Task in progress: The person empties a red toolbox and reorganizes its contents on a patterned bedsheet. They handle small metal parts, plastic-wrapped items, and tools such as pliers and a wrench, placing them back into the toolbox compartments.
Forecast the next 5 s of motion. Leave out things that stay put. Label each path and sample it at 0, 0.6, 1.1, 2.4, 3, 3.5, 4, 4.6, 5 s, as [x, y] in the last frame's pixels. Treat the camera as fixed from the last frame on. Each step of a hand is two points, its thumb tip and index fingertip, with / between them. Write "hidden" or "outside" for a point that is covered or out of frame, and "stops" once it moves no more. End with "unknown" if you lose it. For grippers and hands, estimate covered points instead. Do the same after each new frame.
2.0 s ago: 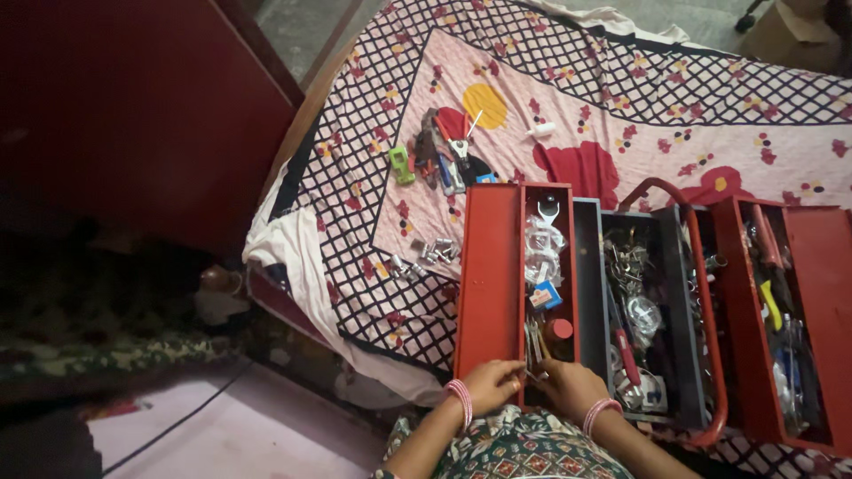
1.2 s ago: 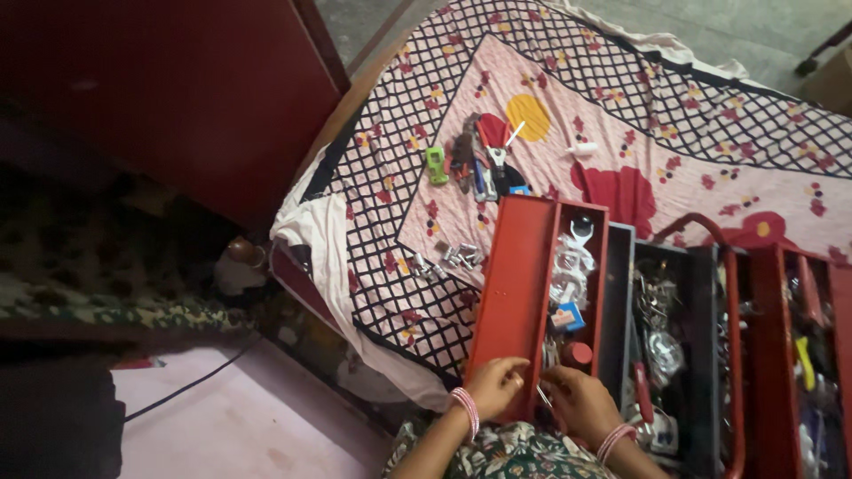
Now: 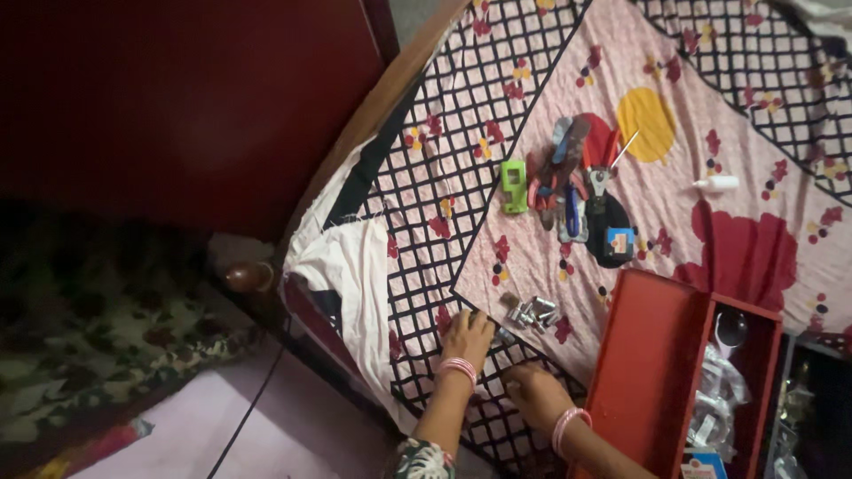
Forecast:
first bunch of chrome sockets: [497, 338] [458, 340] hidden [523, 366] outside outside outside hidden hidden
left hand: [486, 341]/[488, 328] [475, 338]/[463, 330] [489, 320]/[494, 311] [490, 365]/[514, 354] outside outside outside outside outside
right hand: [512, 387]/[506, 381] [507, 360]/[492, 343] [501, 372]/[506, 359] [564, 341]/[547, 346] [637, 443]/[637, 456] outside outside outside outside

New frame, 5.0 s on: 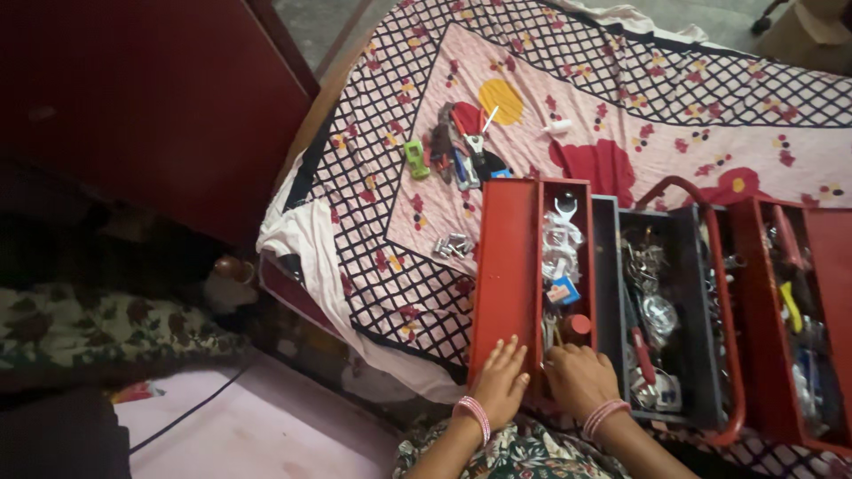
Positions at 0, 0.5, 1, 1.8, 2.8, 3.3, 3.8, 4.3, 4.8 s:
second bunch of chrome sockets: [453, 246] [453, 246] [453, 246] [453, 246] [409, 250] [407, 267] [400, 257] [389, 256] [394, 265]
left hand: [525, 376]/[521, 346] [455, 319]/[454, 301] [438, 270]/[435, 255] [430, 252]/[425, 247] [393, 239]/[408, 245] [399, 255]/[412, 255] [390, 247]/[409, 243] [379, 250]/[396, 240] [384, 254]/[401, 251]
right hand: [547, 367]/[552, 365] [467, 328]/[471, 322] [450, 302]/[452, 297] [448, 275]/[452, 254] [431, 253]/[429, 252] [452, 269]/[455, 262] [436, 261]/[440, 261] [414, 260]/[417, 256] [440, 277]/[444, 271]

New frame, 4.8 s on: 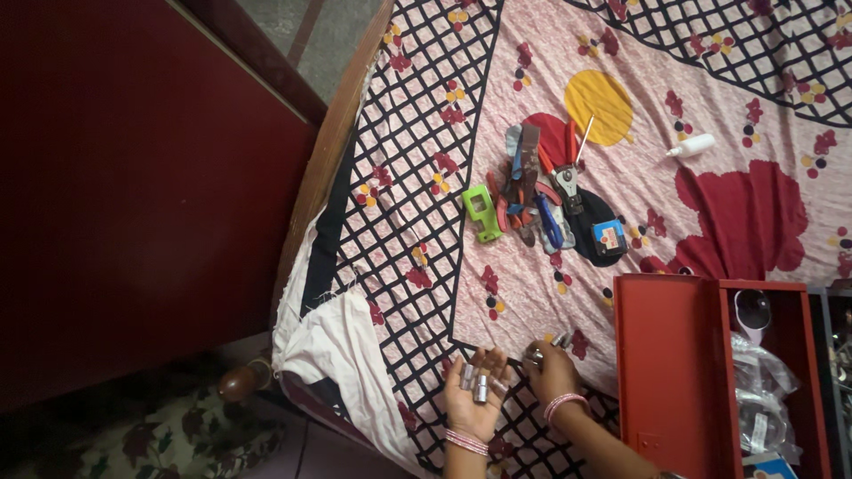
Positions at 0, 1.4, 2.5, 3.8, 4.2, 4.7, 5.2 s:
second bunch of chrome sockets: [479, 383] [485, 382] [488, 382] [567, 445] outside outside outside
left hand: [458, 355]/[481, 351] [462, 358]/[486, 352] [477, 354]/[488, 358] [586, 442]/[590, 432] outside outside outside
right hand: [528, 362]/[532, 352] [556, 352]/[549, 338] [537, 343]/[543, 331] [576, 397]/[555, 395] [688, 460]/[656, 455] outside outside

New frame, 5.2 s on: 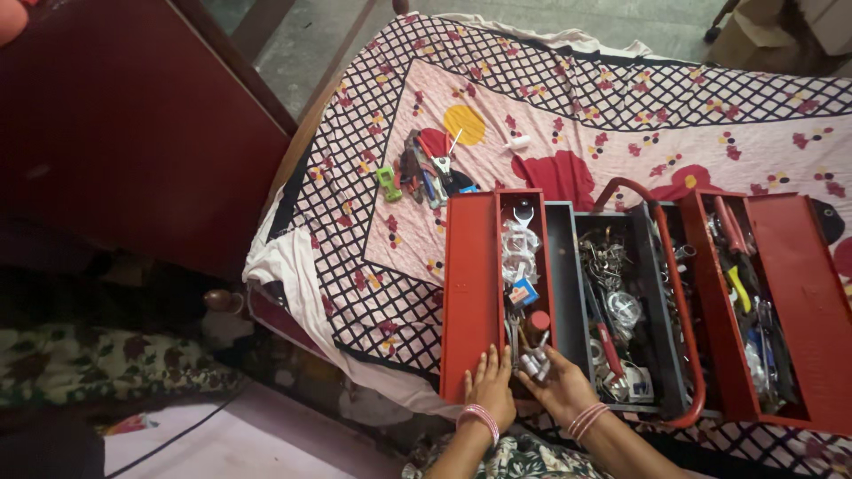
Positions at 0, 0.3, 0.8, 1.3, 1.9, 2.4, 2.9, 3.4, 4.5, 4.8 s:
second bunch of chrome sockets: [534, 362] [525, 350] [521, 343] [521, 343] [521, 343] [521, 343] [521, 343] [521, 343] hidden hidden
left hand: [507, 391]/[503, 346] [506, 391]/[502, 346] [505, 393]/[508, 352] [504, 396]/[502, 349] [507, 403]/[505, 351] [500, 405]/[504, 353] [502, 402]/[503, 348] [508, 398]/[493, 349] [499, 350]/[484, 315] [464, 289]/[448, 263]
right hand: [550, 351]/[537, 349] [552, 363]/[541, 352] [546, 386]/[537, 371] [539, 417]/[529, 380] [549, 420]/[533, 367] [555, 419]/[530, 367] [552, 423]/[524, 368] [530, 376]/[510, 341] [525, 341]/[516, 315] [507, 300]/[494, 273]

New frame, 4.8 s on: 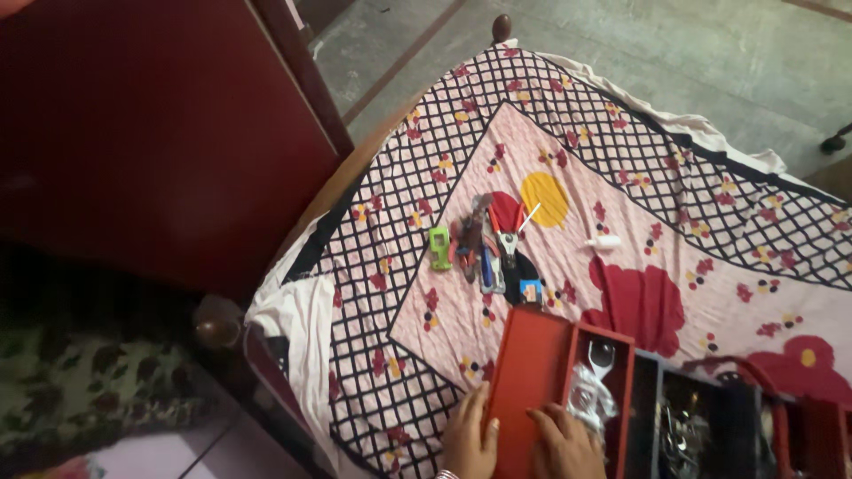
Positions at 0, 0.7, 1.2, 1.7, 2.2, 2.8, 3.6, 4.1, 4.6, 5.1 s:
brown and blue sandpaper strip: [473, 228] [481, 225] [473, 231] [440, 260] [481, 340] [525, 431] outside outside outside outside
left hand: [494, 423]/[482, 385] [493, 272]/[486, 245] [485, 278]/[486, 264] [455, 297]/[456, 277] [465, 358]/[481, 346] [520, 461]/[527, 436] outside outside outside outside
right hand: [540, 448]/[532, 408] [488, 347]/[487, 323] [492, 308]/[499, 282] [476, 322]/[492, 290] [470, 381]/[508, 294] [533, 407]/[527, 390] outside outside outside outside

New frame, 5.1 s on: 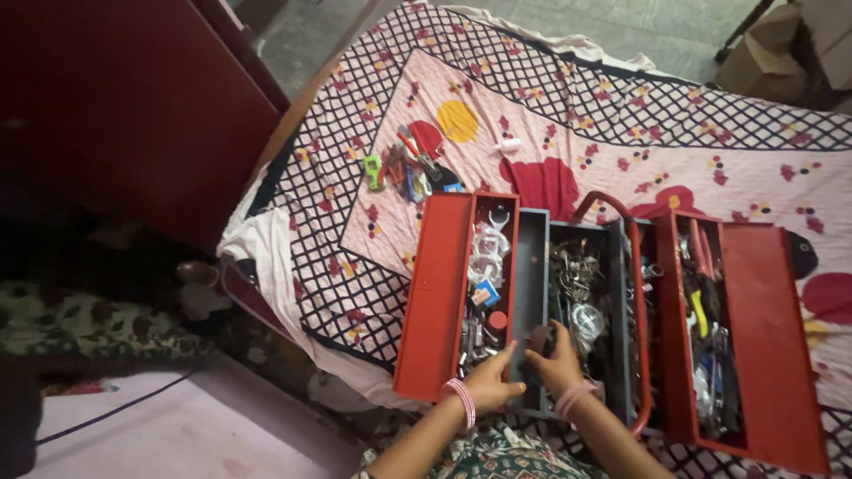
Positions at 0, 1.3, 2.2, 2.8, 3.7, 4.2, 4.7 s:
brown and blue sandpaper strip: [541, 341] [516, 344] hidden hidden hidden hidden hidden
red-handled wire stripper: [423, 160] [423, 160] [423, 160] [423, 160] [427, 148] [430, 142] [436, 195]
left hand: [520, 392]/[509, 347] [516, 397]/[514, 350] [490, 372]/[493, 331] [449, 305]/[448, 281] [412, 227]/[404, 211] [428, 190]/[431, 187] [434, 209]/[441, 208]
right hand: [528, 353]/[552, 320] [513, 386]/[513, 349] [518, 359]/[515, 338] [476, 294]/[477, 278] [410, 167]/[393, 144] [422, 158]/[416, 154] [454, 227]/[453, 219]

